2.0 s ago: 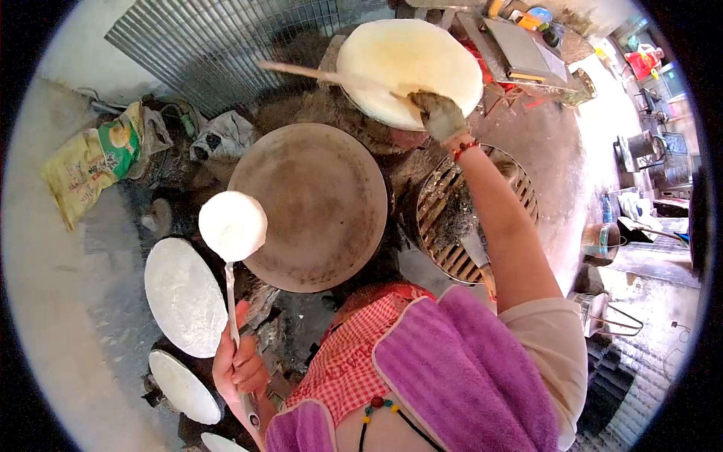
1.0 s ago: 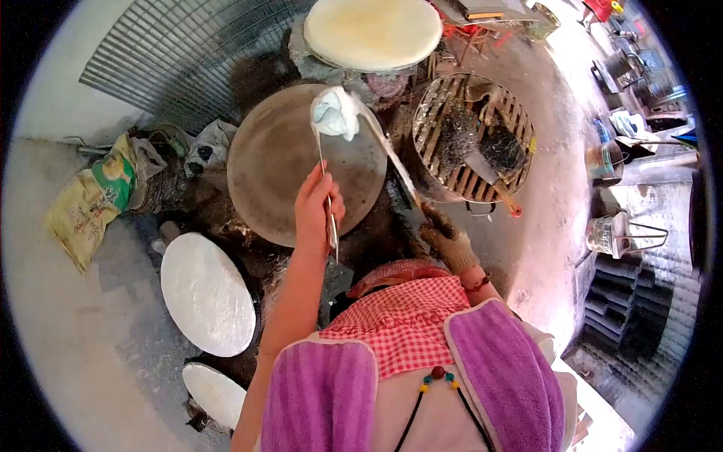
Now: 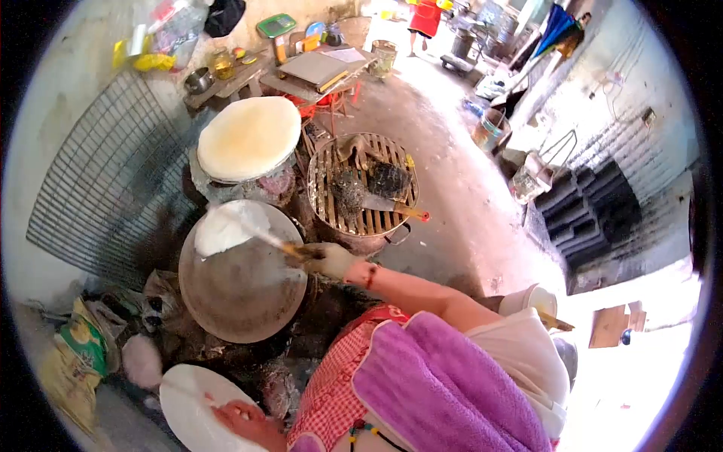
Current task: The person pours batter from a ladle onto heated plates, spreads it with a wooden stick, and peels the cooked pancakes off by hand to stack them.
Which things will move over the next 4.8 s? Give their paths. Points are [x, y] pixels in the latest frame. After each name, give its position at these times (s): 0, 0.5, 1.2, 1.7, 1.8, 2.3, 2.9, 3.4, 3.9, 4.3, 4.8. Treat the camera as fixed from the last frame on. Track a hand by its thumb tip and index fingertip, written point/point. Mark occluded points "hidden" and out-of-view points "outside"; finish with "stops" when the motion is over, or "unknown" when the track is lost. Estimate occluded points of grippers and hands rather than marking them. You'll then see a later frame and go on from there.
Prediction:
metal ladle: [175, 386] [219, 429] outside [222, 433] [212, 428] outside [233, 451] [218, 445] [217, 376] [257, 365] [244, 379]
flat wooden spreading stick: [262, 234] [246, 253] [250, 241] [241, 260] [241, 269] [248, 241] [231, 243] [220, 287] [259, 258] [259, 300] [275, 282]
left hand: [222, 401]/[208, 392] [254, 432]/[240, 426] [273, 441]/[255, 438] [251, 422]/[236, 419] [243, 419]/[229, 414] [271, 441]/[256, 439] [264, 439]/[249, 435] [248, 434]/[237, 430] [260, 395]/[238, 392] [301, 382]/[274, 378] [283, 398]/[266, 383]
right hand: [300, 271]/[292, 256] [290, 277]/[283, 264] [282, 249]/[279, 244] [287, 270]/[283, 263] [287, 272]/[284, 266] [281, 247]/[270, 238] [261, 233]/[250, 229] [266, 248]/[257, 247] [289, 247]/[278, 244] [307, 269]/[295, 267] [306, 323]/[307, 312]

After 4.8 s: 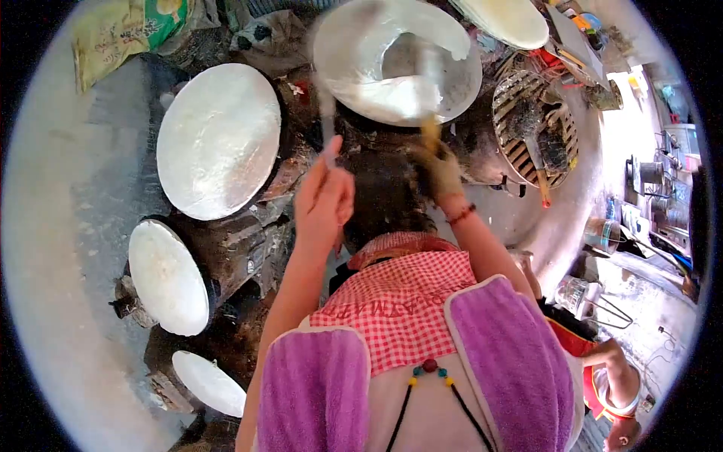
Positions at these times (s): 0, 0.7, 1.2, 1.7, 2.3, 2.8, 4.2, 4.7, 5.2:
metal ladle: [328, 119] [186, 261] [225, 264] [327, 283] [274, 280] [276, 245] [375, 326] outside [287, 423]
flat wooden spreading stick: [429, 96] [446, 77] [469, 77] [447, 46] [467, 69] [447, 53] [399, 125] [205, 276] [111, 184]
left hand: [340, 174]/[337, 146] [214, 280]/[215, 260] [262, 278]/[260, 256] [360, 297]/[348, 272] [312, 288]/[301, 270] [320, 258]/[312, 243] [382, 349]/[397, 319] outside [310, 438]/[297, 423]
right hand: [413, 150]/[416, 146] [464, 131]/[467, 137] [491, 136]/[497, 139] [473, 91]/[474, 98] [484, 113]/[478, 97] [471, 99]/[465, 88] [463, 163]/[445, 144] [289, 300]/[280, 292] [147, 200]/[145, 196]

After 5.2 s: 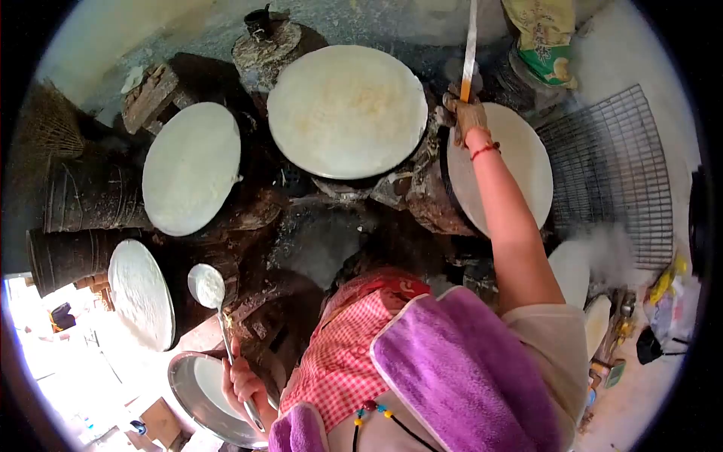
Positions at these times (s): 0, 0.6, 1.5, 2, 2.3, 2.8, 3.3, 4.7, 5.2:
metal ladle: [223, 324] [204, 259] [179, 331] [249, 373] [363, 379] [497, 381] [484, 407] [239, 396] outside
flat wooden spreading stick: [470, 54] [378, 20] outside [627, 167] [650, 333] [628, 333] [597, 309] [233, 392] [181, 448]
thin round pancake with golden centre: [347, 112] [347, 113] [341, 95] [460, 192] [573, 319] [584, 334] stops
left hand: [222, 363]/[236, 340] [195, 310]/[215, 275] [207, 387]/[210, 352] [251, 393]/[258, 380] [342, 400]/[364, 388] [471, 408]/[491, 394] [452, 449]/[481, 423] [243, 397]/[248, 394] outside
right hand: [450, 96]/[448, 91] [382, 49]/[394, 55] [392, 21]/[392, 5] [584, 210]/[585, 216] [622, 347]/[622, 347] [617, 350]/[619, 347] [573, 351]/[580, 344] [247, 396]/[243, 387] [204, 438]/[190, 434]

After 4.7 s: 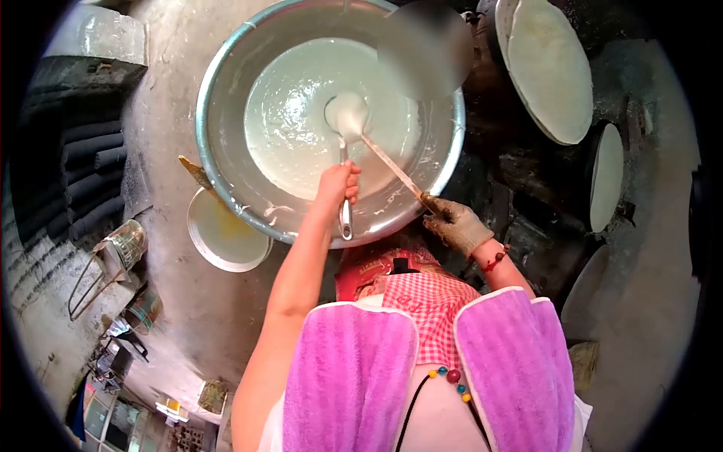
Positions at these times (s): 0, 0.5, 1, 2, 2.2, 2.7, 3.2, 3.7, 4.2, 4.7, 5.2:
metal ladle: [343, 153] [537, 352] [392, 312] [606, 298] [587, 298] [624, 274] [625, 209] [636, 179] [630, 209] [635, 223] [635, 210]
flat wooden spreading stick: [393, 168] [566, 259] [474, 224] [568, 321] [564, 316] [586, 295] [590, 285] [585, 304] [583, 284] [587, 279] [587, 272]
left hand: [349, 163]/[357, 174] [499, 363]/[545, 357] [347, 321]/[419, 324] [602, 304]/[597, 297] [584, 300]/[584, 294] [617, 279]/[615, 276] [616, 220]/[614, 211] [622, 198]/[622, 187] [616, 227]/[617, 215] [620, 247]/[621, 233] [618, 240]/[618, 227]
right hand: [428, 223]/[424, 203] [548, 299]/[557, 267] [531, 261]/[497, 230] [551, 333]/[550, 325] [545, 329]/[544, 323] [570, 296]/[569, 298] [576, 294]/[572, 294] [583, 300]/[579, 297] [576, 289]/[577, 286] [573, 298]/[573, 289] [569, 306]/[574, 298]

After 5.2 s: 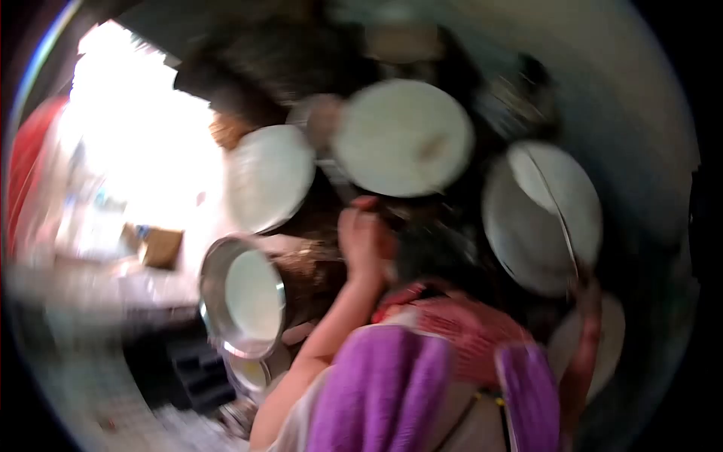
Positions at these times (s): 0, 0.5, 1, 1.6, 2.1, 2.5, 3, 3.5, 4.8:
metal ladle: [337, 179] [378, 160] [486, 185] [496, 255] [323, 184] [301, 178] [335, 197] [399, 229] [519, 265]
flat wooden spreading stick: [559, 215] [588, 215] [552, 212] [549, 309] [490, 217] [542, 282] [551, 295] [588, 302] [577, 287]
left hand: [371, 216]/[370, 203] [393, 195]/[395, 181] [461, 218]/[470, 192] [465, 269]/[482, 249] [321, 216]/[332, 209] [302, 208]/[315, 198] [337, 228]/[350, 215] [400, 269]/[407, 250] [499, 271]/[521, 280]
right hand: [573, 278]/[574, 259] [591, 256]/[592, 244] [558, 263]/[564, 250] [480, 324]/[492, 320] [460, 254]/[454, 254] [515, 312]/[505, 314] [522, 337]/[517, 344] [544, 333]/[548, 324] [539, 323]/[541, 315]

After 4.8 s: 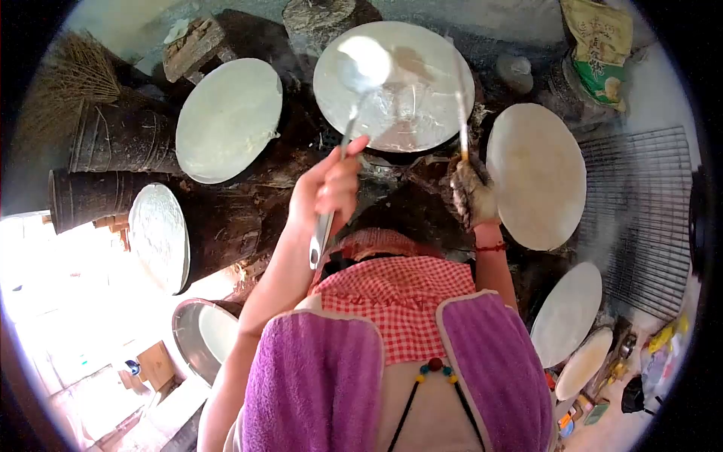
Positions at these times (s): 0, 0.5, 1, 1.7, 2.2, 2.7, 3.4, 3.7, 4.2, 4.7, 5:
metal ladle: [349, 130] [135, 203] [167, 324] [167, 368] [178, 379] [180, 410] [184, 369] [281, 434] outside [517, 442] outside
flat wooden spreading stick: [462, 113] [443, 99] [254, 156] [165, 154] [183, 188] [163, 155] [376, 335] hidden [587, 421] [579, 393] [569, 350]
thin round wrinkled white pancake: [158, 237] [158, 237] [158, 237] [158, 237] [166, 238] [177, 213] [316, 260] [557, 393] [575, 397] stops
left hand: [334, 150]/[363, 141] [145, 266]/[162, 218] [171, 351]/[176, 330] [174, 384]/[172, 367] [187, 397]/[184, 380] [194, 427]/[190, 414] [193, 390]/[193, 374] [263, 443]/[281, 438] outside outside outside
right hand: [451, 171]/[450, 163] [439, 147]/[438, 133] [282, 212]/[283, 191] [195, 202]/[195, 199] [200, 213]/[186, 216] [170, 190]/[186, 185] [342, 348]/[353, 328] outside [596, 432]/[597, 429] [556, 402]/[562, 397] [528, 393]/[538, 381]

